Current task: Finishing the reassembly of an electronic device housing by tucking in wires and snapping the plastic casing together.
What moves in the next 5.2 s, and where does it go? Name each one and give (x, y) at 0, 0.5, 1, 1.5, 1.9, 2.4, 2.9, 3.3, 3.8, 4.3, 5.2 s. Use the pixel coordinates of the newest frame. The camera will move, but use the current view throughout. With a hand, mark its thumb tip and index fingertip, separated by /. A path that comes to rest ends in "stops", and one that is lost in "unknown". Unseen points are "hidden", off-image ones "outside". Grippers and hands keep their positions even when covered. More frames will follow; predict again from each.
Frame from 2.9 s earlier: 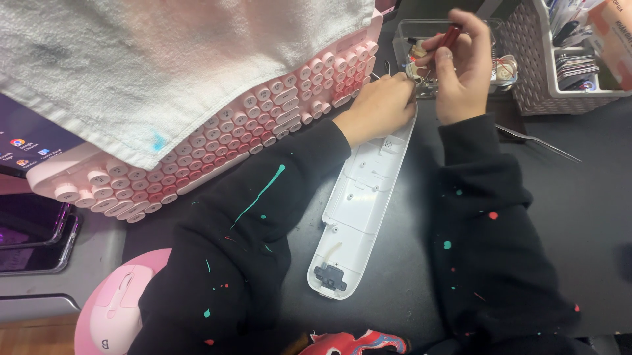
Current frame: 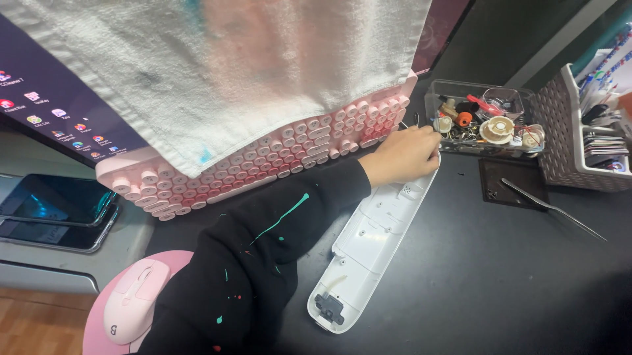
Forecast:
white plastic casing shell: (375, 233) (375, 233) (376, 239) (373, 241) (374, 239) (374, 239) (374, 239) (384, 236) (391, 231) stops
red screwdriver: hidden hidden outside (491, 186) (487, 191) (482, 190) (488, 187) (478, 176) (455, 154) (456, 159) (505, 115)
left hand: (433, 157)/(429, 157) (432, 157)/(428, 158) (444, 170)/(438, 173) (429, 167)/(434, 165) (420, 164)/(421, 161) (416, 162)/(417, 162) (419, 156)/(421, 160) (427, 160)/(429, 162) (439, 162)/(443, 150) (437, 157)/(443, 154) (441, 166)/(449, 160)

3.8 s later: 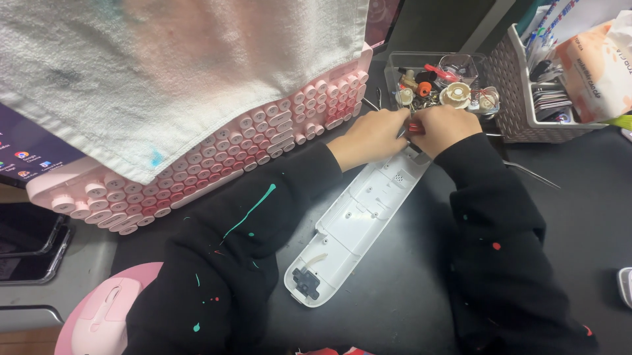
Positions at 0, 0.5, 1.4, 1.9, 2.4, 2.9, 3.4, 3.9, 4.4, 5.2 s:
red screwdriver: (417, 126) (418, 131) (458, 81) (451, 95) (451, 96) (454, 96) (454, 98) (454, 98) (447, 98) (448, 99)
left hand: (402, 136)/(404, 123) (400, 132)/(405, 128) (404, 140)/(412, 133) stops
right hand: (419, 138)/(417, 126) (421, 138)/(420, 128) (478, 65)/(475, 48) (470, 83)/(471, 67) (467, 84)/(470, 68) (463, 85)/(478, 70) (447, 84)/(483, 73) (464, 89)/(484, 69) (454, 94)/(475, 71) (437, 89)/(475, 68)

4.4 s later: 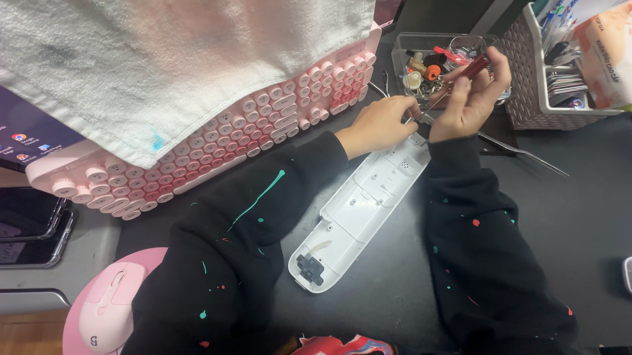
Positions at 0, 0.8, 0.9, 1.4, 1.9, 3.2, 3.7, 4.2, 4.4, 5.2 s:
right hand: (466, 76)/(489, 52) (448, 71)/(489, 48) (461, 85)/(491, 48) (450, 70)/(487, 52) (463, 82)/(493, 48) (447, 70)/(478, 47) (449, 70)/(487, 47) (454, 72)/(487, 47) (448, 70)/(484, 48) (464, 85)/(492, 47)

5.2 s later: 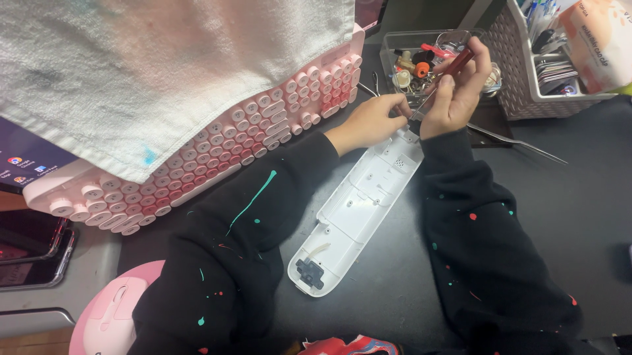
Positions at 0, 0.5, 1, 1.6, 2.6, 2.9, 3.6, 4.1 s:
right hand: (449, 79)/(473, 40) (427, 65)/(472, 36) (451, 73)/(475, 41) (452, 80)/(474, 44) (448, 76)/(470, 42) (439, 69)/(474, 41) (443, 66)/(473, 44) (452, 78)/(473, 41)

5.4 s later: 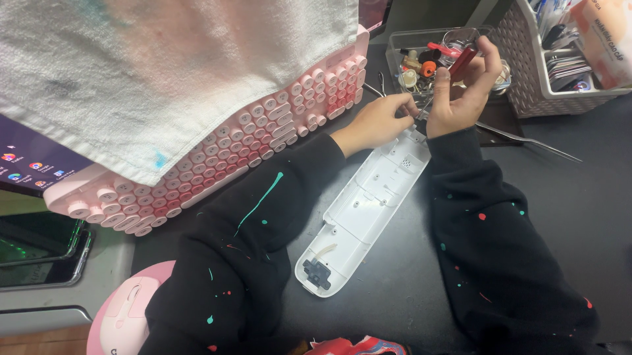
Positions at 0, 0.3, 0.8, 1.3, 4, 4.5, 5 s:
white plastic casing shell: (369, 198) (369, 198) (370, 198) (370, 199) (404, 183) (427, 185) (453, 183)
red screwdriver: (451, 74) (452, 74) (450, 74) (442, 70) hidden hidden outside
white casing half with circuit board and wires: hidden hidden hidden hidden outside (559, 237) (514, 226)
left hand: (410, 120)/(413, 119) (410, 119)/(413, 119) (410, 120)/(413, 119) (409, 121)/(414, 118) (435, 186)/(484, 86) (438, 201)/(517, 81) (451, 208)/(542, 70)
right hand: (444, 64)/(480, 42) (447, 66)/(474, 43) (447, 65)/(472, 43) (455, 55)/(455, 36) unknown

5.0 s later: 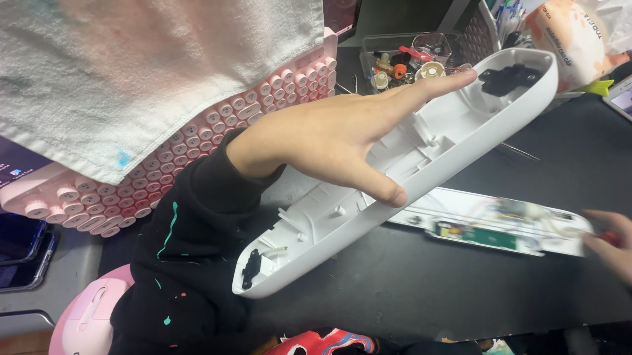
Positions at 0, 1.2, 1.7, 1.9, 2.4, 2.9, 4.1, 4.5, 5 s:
white plastic casing shell: (395, 177) (370, 125) (361, 125) (362, 123) (393, 102) (370, 167) (371, 173) (369, 175) (374, 167)
red screwdriver: (608, 239) (437, 113) (401, 137) (419, 130) (456, 130) (385, 161) (384, 166) (379, 167) (415, 143)
white casing half with circuit board and wires: (479, 222) (356, 195) stops
left hand: (394, 201)/(468, 72) (382, 35)/(395, 51) (375, 45)/(382, 39) (377, 44)/(382, 32) (395, 58)/(399, 34) (364, 154)/(363, 124) (345, 198)/(368, 143) (348, 189)/(368, 137) (341, 200)/(345, 155)
right hand: (569, 232)/(570, 210) (421, 98)/(407, 49) (396, 119)/(375, 77) (372, 130)/(399, 63) (424, 164)/(430, 99) (376, 195)/(383, 143) (376, 199)/(381, 154) (374, 200)/(383, 158) (391, 167)/(390, 132)

